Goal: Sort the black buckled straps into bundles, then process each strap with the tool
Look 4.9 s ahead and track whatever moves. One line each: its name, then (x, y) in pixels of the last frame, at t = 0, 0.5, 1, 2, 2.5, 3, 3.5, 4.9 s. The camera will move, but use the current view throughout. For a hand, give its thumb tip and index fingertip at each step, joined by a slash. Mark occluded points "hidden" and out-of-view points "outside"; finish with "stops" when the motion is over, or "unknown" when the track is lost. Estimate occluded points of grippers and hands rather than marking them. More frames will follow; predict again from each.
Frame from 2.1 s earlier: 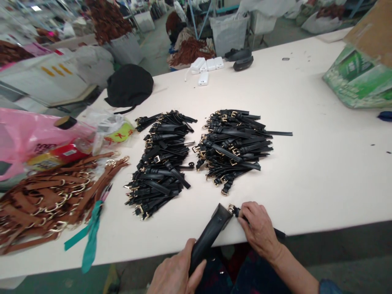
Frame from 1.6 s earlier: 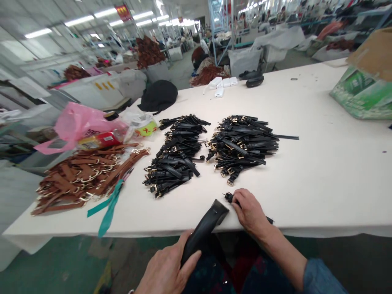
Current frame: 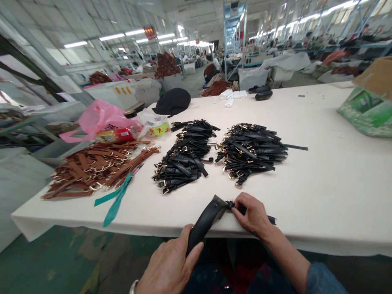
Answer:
black electric trimmer: (206, 220) (206, 219) (215, 207) (187, 221) (194, 224) (201, 226) (204, 220) (203, 223)
black strap with gold buckle: (248, 212) (247, 211) (248, 211) (238, 215) (235, 207) (246, 218) (249, 214) (248, 214)
left hand: (197, 244)/(193, 229) (200, 239)/(195, 231) (210, 227)/(203, 223) (178, 245)/(177, 240) (185, 249)/(185, 242) (192, 250)/(190, 240) (192, 238)/(188, 232) (190, 238)/(188, 227)
right hand: (237, 209)/(239, 211) (235, 208)/(239, 209) (236, 208)/(239, 210) (228, 213)/(224, 207) (232, 212)/(225, 199) (235, 217)/(227, 208) (234, 218)/(229, 210) (236, 216)/(229, 211)

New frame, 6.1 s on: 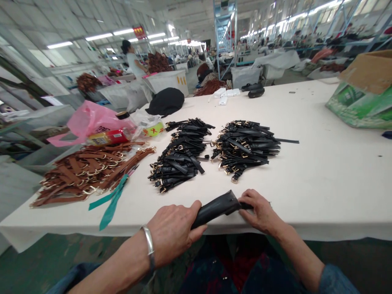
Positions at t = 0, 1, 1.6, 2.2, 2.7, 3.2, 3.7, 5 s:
black electric trimmer: (214, 209) (224, 210) (217, 211) (211, 206) (209, 201) (204, 208) (203, 209) (209, 217)
left hand: (202, 225)/(196, 217) (210, 223)/(204, 216) (206, 225)/(199, 217) (199, 222)/(193, 213) (199, 218)/(192, 211) (192, 223)/(186, 221) (192, 225)/(187, 222) (195, 232)/(192, 223)
right hand: (243, 211)/(236, 205) (247, 210)/(239, 203) (248, 211)/(239, 205) (248, 210)/(238, 205) (248, 210)/(239, 202) (248, 211)/(240, 204) (241, 208)/(238, 206) (248, 218)/(243, 210)

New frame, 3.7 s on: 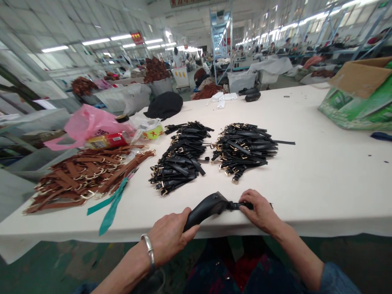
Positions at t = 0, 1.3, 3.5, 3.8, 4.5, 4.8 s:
black electric trimmer: (206, 209) (213, 216) hidden (196, 224) (222, 205) (221, 203)
black strap with gold buckle: (245, 206) (250, 209) (337, 154) stops
black strap with gold buckle: hidden hidden (238, 179) (252, 205) (262, 210) (259, 209)
right hand: (243, 207)/(240, 206) (250, 217)/(245, 209) (227, 181)/(230, 178) (237, 203)/(237, 201) (250, 209)/(247, 204) (254, 212)/(251, 206)

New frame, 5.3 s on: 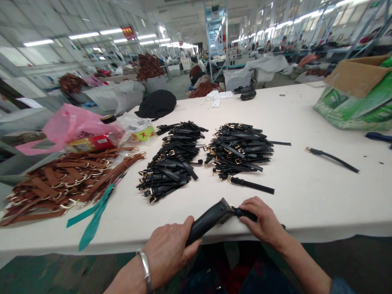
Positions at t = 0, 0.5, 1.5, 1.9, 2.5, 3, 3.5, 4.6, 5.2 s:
black electric trimmer: (209, 220) (212, 220) (207, 223) (210, 220) (212, 213) (214, 211) (209, 215) (212, 215) (226, 215)
left hand: (197, 239)/(193, 231) (200, 238)/(196, 230) (192, 240)/(190, 233) (195, 233)/(193, 224) (199, 226)/(195, 220) (200, 226)/(195, 218) (197, 232)/(192, 226) (199, 235)/(196, 228) (213, 230)/(206, 224)
right hand: (243, 218)/(238, 210) (246, 214)/(243, 216) (241, 215)/(238, 209) (243, 214)/(238, 210) (245, 213)/(239, 211) (245, 213)/(239, 211) (248, 203)/(247, 208) (251, 216)/(249, 211) (257, 217)/(255, 213)

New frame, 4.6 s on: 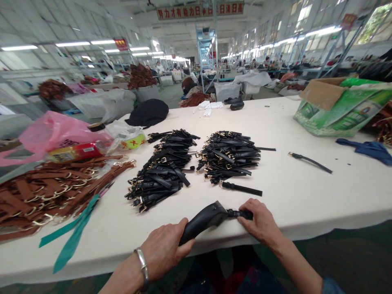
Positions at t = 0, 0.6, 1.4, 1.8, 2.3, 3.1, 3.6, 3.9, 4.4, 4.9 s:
black electric trimmer: (204, 220) (217, 217) (225, 209) (228, 211) (217, 203) (228, 208) (228, 209) (223, 205) (208, 211) (204, 227)
black strap with gold buckle: (246, 215) (251, 215) (248, 213) (249, 213) (244, 213) (252, 214) (250, 213) (241, 214) (237, 216) (239, 222)
left hand: (191, 240)/(188, 233) (205, 233)/(198, 228) (215, 223)/(207, 217) (215, 225)/(208, 219) (207, 218)/(198, 214) (218, 221)/(210, 215) (217, 223)/(209, 217) (212, 220)/(205, 217) (196, 224)/(190, 224) (189, 243)/(186, 240)
right hand: (242, 218)/(240, 214) (247, 219)/(245, 215) (247, 218)/(245, 212) (248, 218)/(245, 211) (248, 218)/(245, 212) (251, 218)/(250, 214) (250, 217)/(250, 213) (249, 218)/(248, 211) (246, 215)/(241, 211) (250, 222)/(244, 221)

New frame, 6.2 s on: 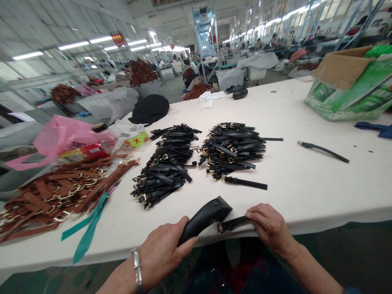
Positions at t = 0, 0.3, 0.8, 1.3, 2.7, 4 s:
black electric trimmer: (205, 218) (199, 243) (201, 225) (194, 222) (193, 218) (194, 233)
black strap with gold buckle: (238, 221) (238, 220) (238, 221) (236, 213) (225, 216) (318, 169)
black strap with gold buckle: (245, 182) (245, 182) (245, 182) (245, 182) (245, 182) (231, 207)
left hand: (194, 238)/(190, 235) (179, 268)/(182, 257) (190, 246)/(187, 239) (183, 241)/(179, 240) (183, 237)/(182, 236) (180, 262)/(181, 253)
right hand: (254, 218)/(246, 217) (254, 218)/(246, 217) (252, 219)/(245, 217) (242, 212)/(240, 208) (225, 217)/(226, 212) (226, 211)/(223, 214)

